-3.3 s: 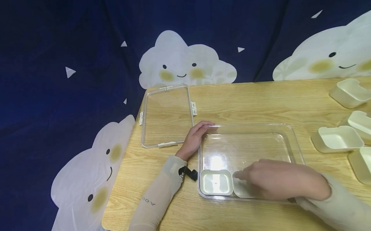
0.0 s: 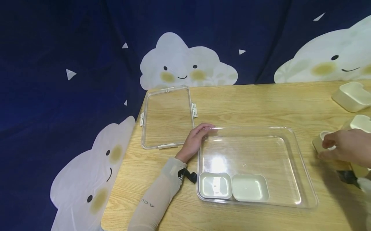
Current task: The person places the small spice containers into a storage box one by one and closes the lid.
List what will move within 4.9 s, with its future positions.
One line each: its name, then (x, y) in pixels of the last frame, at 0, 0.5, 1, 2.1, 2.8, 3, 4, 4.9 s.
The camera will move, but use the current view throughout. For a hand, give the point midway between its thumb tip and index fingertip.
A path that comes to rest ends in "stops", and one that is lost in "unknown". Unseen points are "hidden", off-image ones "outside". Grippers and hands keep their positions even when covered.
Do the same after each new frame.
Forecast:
small cream spice container: hidden hidden hidden (321, 136) (320, 133) (319, 132) (311, 134) (293, 147)

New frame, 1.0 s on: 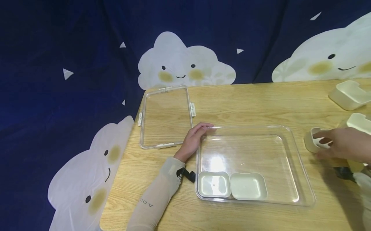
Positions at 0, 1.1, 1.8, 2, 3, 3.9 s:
small cream spice container: hidden (318, 134) (317, 132) (316, 130) (308, 132) (291, 146)

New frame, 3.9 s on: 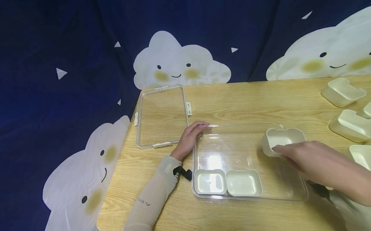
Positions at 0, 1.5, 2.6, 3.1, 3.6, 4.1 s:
small cream spice container: (284, 142) (271, 167) (277, 181) (278, 182) stops
right hand: (280, 156) (274, 183) (270, 197) (273, 198) (278, 186) (290, 157)

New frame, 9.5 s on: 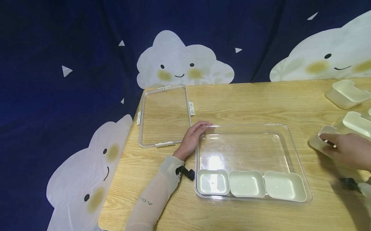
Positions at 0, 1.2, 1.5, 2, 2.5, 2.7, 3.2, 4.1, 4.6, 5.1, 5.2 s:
small cream spice container: (328, 141) (321, 134) (317, 132) (307, 131) (295, 135) (292, 137) (284, 141) (277, 150) (276, 153) (276, 157) (276, 157)
right hand: (326, 143) (315, 140) (312, 139) (305, 138) (296, 149) (292, 151) (284, 155) (282, 164) (280, 167) stops

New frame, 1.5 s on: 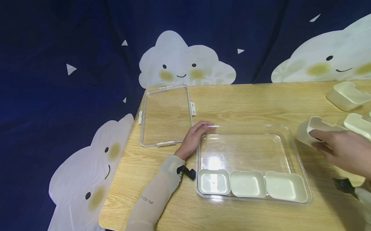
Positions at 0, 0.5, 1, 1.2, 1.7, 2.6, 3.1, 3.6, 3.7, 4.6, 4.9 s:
small cream spice container: (319, 133) (308, 132) (297, 136) (294, 138) (285, 142) (278, 151) (277, 154) (277, 158) (277, 158) (277, 161) (278, 161)
right hand: (313, 140) (307, 139) (297, 150) (293, 151) (285, 156) (283, 164) (281, 167) (281, 169) (281, 169) (279, 175) (279, 177)

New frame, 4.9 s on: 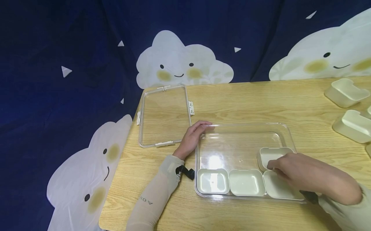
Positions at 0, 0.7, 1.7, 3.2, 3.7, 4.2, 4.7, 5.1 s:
right hand: (277, 175) (277, 175) (279, 176) (284, 162) (290, 158) (299, 149) (306, 137) (314, 131)

